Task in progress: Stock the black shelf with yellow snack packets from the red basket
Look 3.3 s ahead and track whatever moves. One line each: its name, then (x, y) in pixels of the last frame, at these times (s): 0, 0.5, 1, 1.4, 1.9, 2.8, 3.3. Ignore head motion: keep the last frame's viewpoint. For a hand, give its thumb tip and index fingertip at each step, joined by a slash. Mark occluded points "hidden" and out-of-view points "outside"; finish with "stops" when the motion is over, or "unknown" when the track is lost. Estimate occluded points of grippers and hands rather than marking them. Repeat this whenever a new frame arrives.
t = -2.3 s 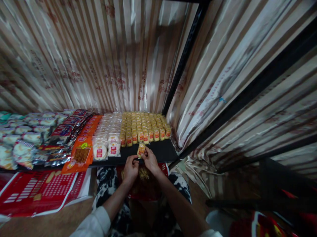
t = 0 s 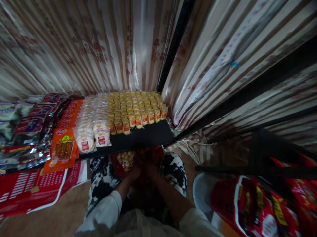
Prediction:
yellow snack packet: hidden hidden hidden (147, 154) (142, 139) (135, 126) (134, 125)

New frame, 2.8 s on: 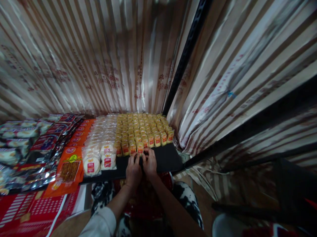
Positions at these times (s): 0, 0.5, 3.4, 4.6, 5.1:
left hand: (137, 163)/(140, 154) (139, 164)/(141, 154) (147, 193)/(144, 191) (142, 199)/(142, 187) (142, 186)/(143, 173)
right hand: (144, 154)/(143, 151) (144, 155)/(141, 150) (146, 191)/(145, 185) (152, 193)/(154, 178) (150, 192)/(146, 184)

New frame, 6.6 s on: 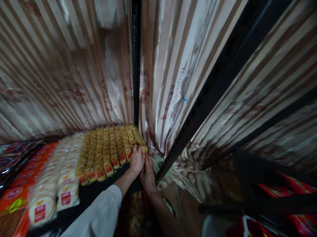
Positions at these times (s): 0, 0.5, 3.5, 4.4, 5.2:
yellow snack packet: hidden hidden hidden (128, 190) (136, 154)
left hand: (143, 153)/(143, 146) (142, 155)/(143, 147) (113, 226)/(117, 222) (125, 191)/(124, 181) (135, 156)/(133, 150)

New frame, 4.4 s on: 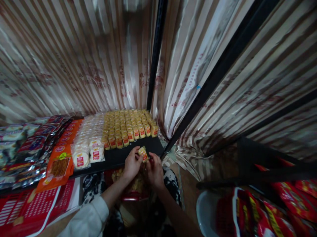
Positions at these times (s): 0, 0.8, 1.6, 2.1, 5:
yellow snack packet: (143, 154) (148, 132) stops
left hand: (141, 155)/(140, 148) (148, 133)/(147, 129) (149, 133)/(150, 130) (149, 134)/(150, 130) (133, 176)/(132, 173)
right hand: (148, 161)/(148, 154) (152, 143)/(151, 135) (151, 142)/(151, 134) (149, 142)/(150, 134) (135, 179)/(132, 171)

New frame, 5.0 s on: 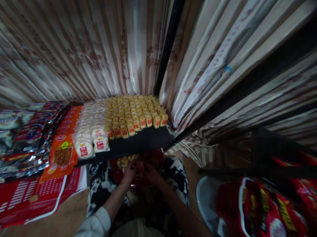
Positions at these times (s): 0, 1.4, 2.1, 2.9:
yellow snack packet: (140, 167) (146, 126) (145, 124) (143, 122)
left hand: (140, 166)/(138, 162) (144, 128)/(143, 123) (143, 131)/(146, 126) (143, 133)/(144, 125)
right hand: (142, 169)/(139, 160) (149, 138)/(150, 127) (149, 136)/(146, 126) (148, 135)/(145, 125)

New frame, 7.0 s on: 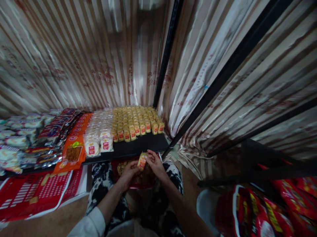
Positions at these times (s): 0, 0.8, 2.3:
yellow snack packet: (142, 161) (148, 135) (149, 128)
left hand: (143, 167)/(142, 163) (146, 137)/(146, 135) (148, 135)/(150, 132)
right hand: (145, 157)/(146, 152) (153, 140)/(152, 136) (149, 139)/(149, 132)

